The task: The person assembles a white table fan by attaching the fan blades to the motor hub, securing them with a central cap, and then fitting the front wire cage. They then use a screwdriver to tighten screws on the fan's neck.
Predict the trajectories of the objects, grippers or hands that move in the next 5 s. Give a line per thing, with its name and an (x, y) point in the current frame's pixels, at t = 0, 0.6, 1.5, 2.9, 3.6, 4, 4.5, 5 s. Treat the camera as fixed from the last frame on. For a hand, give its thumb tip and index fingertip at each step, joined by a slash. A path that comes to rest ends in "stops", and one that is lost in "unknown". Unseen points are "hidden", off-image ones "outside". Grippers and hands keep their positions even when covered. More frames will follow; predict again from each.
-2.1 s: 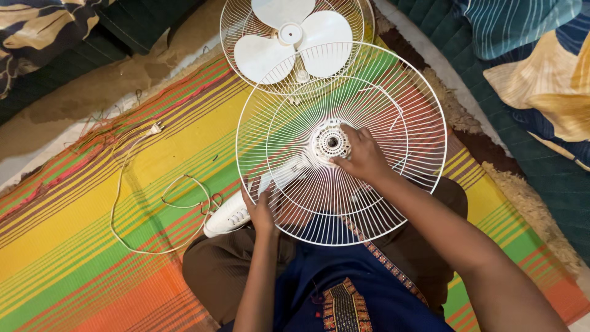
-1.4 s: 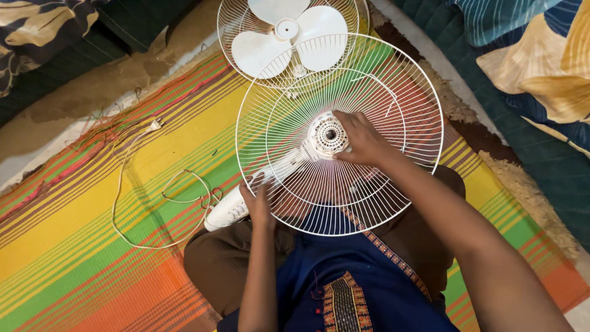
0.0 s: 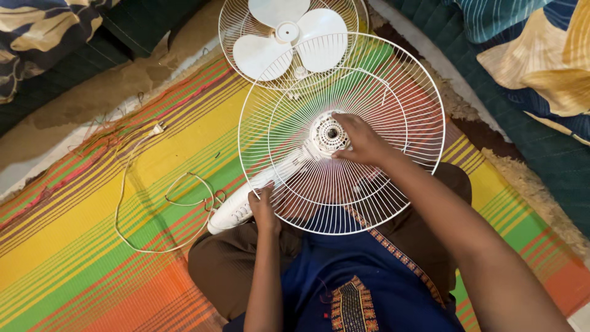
white fan body with rear wire cage: (322, 144) (318, 144) (322, 146) (323, 150) (326, 151) (326, 151) (325, 153) (331, 154)
white round cage lock nut: (332, 134) (329, 133) (332, 137) (335, 141) (337, 142) (337, 142) (336, 143) (343, 144)
left hand: (268, 187)/(264, 184) (271, 191)/(262, 191) (275, 198)/(270, 198) (260, 192)/(249, 169) (261, 187)/(250, 168) (262, 188)/(249, 168) (262, 187)/(250, 168) (240, 181)/(246, 172)
right hand: (333, 158)/(332, 113) (324, 151)/(339, 115) (322, 157)/(346, 120) (325, 158)/(348, 124) (339, 164)/(349, 123) (336, 162)/(349, 126) (336, 161)/(349, 128) (358, 163)/(371, 129)

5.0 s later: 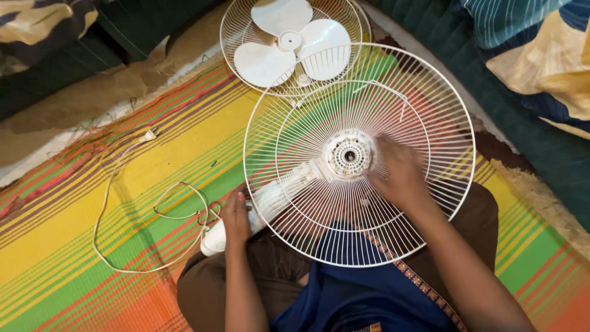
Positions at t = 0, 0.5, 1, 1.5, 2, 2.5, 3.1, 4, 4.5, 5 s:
white fan body with rear wire cage: (336, 166) (338, 175) (338, 164) (298, 172) (295, 167) (297, 163) (299, 158) (301, 159) (301, 163) (302, 173)
white three-blade fan propeller: (289, 41) (289, 41) (289, 41) (289, 41) (289, 41) (289, 41) (289, 41) (355, 68) (357, 70) (381, 50)
white front wire cage: (291, 41) (291, 41) (291, 41) (291, 41) (291, 41) (291, 41) (291, 41) (361, 65) (370, 69) (370, 69)
small white blade cap: (303, 80) (303, 80) (303, 80) (303, 80) (303, 80) (303, 80) (303, 80) (377, 107) (382, 107) (388, 108)
white round cage lock nut: (349, 156) (350, 168) (350, 157) (308, 162) (305, 156) (310, 147) (311, 149) (310, 150) (312, 153) (310, 162)
left hand: (240, 194)/(246, 184) (276, 218)/(261, 190) (275, 204)/(267, 183) (244, 220)/(230, 200) (239, 216)/(215, 201) (332, 141)/(313, 126) (332, 142)/(313, 130) (331, 145)/(314, 132) (333, 148)/(314, 134) (333, 160)/(308, 140)
right hand: (368, 176)/(382, 140) (457, 147)/(456, 132) (464, 130)/(451, 128) (411, 119)/(400, 122) (403, 115)/(394, 115) (401, 115)/(391, 112) (344, 67)/(339, 75) (424, 101)/(432, 88) (354, 95)/(350, 96) (401, 54)/(396, 55)

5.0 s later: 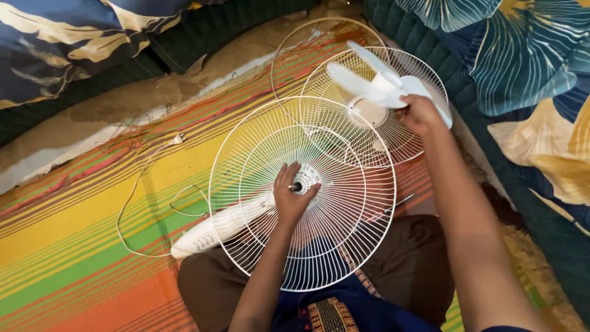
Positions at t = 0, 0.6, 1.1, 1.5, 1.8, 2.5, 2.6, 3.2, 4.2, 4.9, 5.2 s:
white fan body with rear wire cage: (289, 194) (291, 197) (286, 202) stops
white three-blade fan propeller: (385, 89) (326, 128) (296, 183) (295, 190) (294, 192) (287, 187) (283, 188) (286, 188) (283, 186) stops
left hand: (319, 186)/(300, 166) (239, 196)/(254, 183) (218, 219)/(228, 205) (221, 229)/(221, 214) (220, 231)/(221, 216) (222, 228)/(209, 220) (224, 226)/(206, 218) (285, 205)/(282, 187) (294, 199)/(279, 184) (288, 205)/(272, 182) (276, 209)/(262, 188)
right hand: (402, 97)/(397, 96) (370, 175)/(360, 154) (337, 212)/(329, 194) (338, 218)/(333, 197) (338, 219)/(333, 198) (331, 212)/(327, 201) (328, 219)/(327, 199) (323, 233)/(321, 218) (394, 195)/(393, 181) (374, 143)/(371, 140) (383, 139)/(382, 129)

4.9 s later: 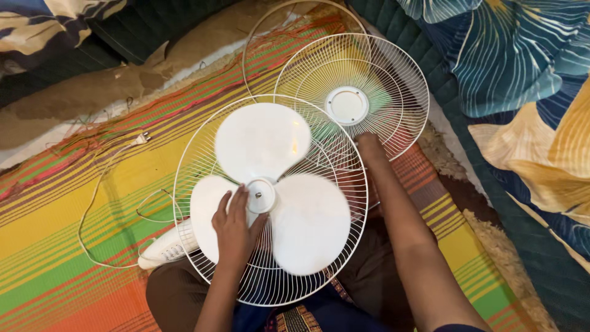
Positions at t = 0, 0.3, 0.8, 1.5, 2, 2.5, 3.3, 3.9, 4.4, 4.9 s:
white three-blade fan propeller: (259, 196) (258, 193) (260, 198) (261, 202) (266, 209) (272, 216) (283, 213) stops
small white blade cap: (362, 142) (365, 138) (339, 149) (258, 202) (262, 210) (270, 217) (284, 212) stops
left hand: (265, 216)/(247, 193) (252, 221)/(236, 199) (253, 231)/(239, 212) (249, 238)/(235, 219) (267, 228)/(253, 207) (280, 234)/(254, 206) (289, 234)/(271, 201) stops
right hand: (356, 143)/(353, 140) (365, 141)/(364, 131) (340, 156)/(338, 137) (264, 210)/(254, 192) (264, 219)/(261, 194) (278, 223)/(273, 194) (299, 212)/(298, 189) (306, 210)/(297, 191) stops

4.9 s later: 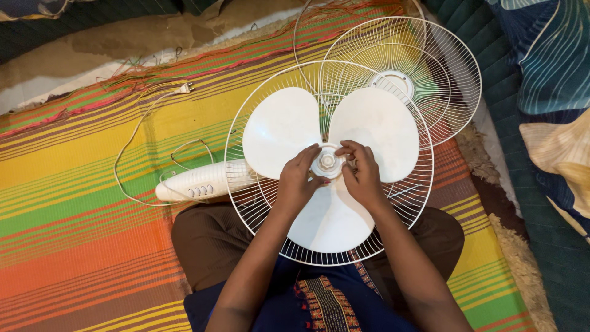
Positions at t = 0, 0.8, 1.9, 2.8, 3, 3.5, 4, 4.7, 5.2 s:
white three-blade fan propeller: (327, 161) (327, 161) (328, 161) (328, 162) (327, 163) (327, 160) (325, 157) (314, 159) (314, 167)
left hand: (328, 183)/(319, 148) (327, 184)/(319, 148) (329, 183)/(319, 150) (326, 181)/(320, 150) (327, 181)/(319, 150) (327, 180)/(319, 145) (325, 177)/(316, 141) (312, 177)/(304, 143) (310, 186)/(305, 149)
right hand: (347, 164)/(342, 142) (346, 169)/(338, 144) (347, 170)/(340, 143) (327, 175)/(336, 148) (324, 173)/(336, 154) (332, 169)/(327, 151) (322, 166)/(326, 153) (308, 176)/(313, 153) (311, 180)/(311, 171)

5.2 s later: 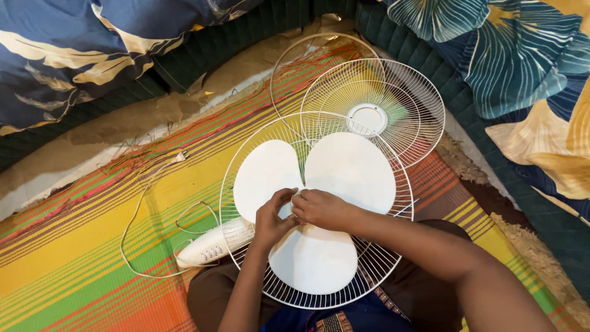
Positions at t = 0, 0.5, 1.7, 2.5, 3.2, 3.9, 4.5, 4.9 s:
thin white cage rim ring: (327, 89) (327, 89) (337, 25) (305, 198) (310, 207) (312, 203) (317, 185) (316, 195)
left hand: (305, 223)/(293, 190) (306, 225)/(293, 202) (307, 222)/(292, 200) (268, 230)/(266, 218) (213, 254)/(222, 234) (232, 251)/(213, 235) (245, 246)/(228, 232) (239, 248)/(225, 235)
right hand: (305, 218)/(303, 209) (330, 128)/(323, 120) (336, 90)/(334, 81) (382, 270)/(362, 262) (380, 292)/(363, 286) (377, 202)/(369, 199) (406, 164)/(405, 148) (398, 164)/(399, 146)

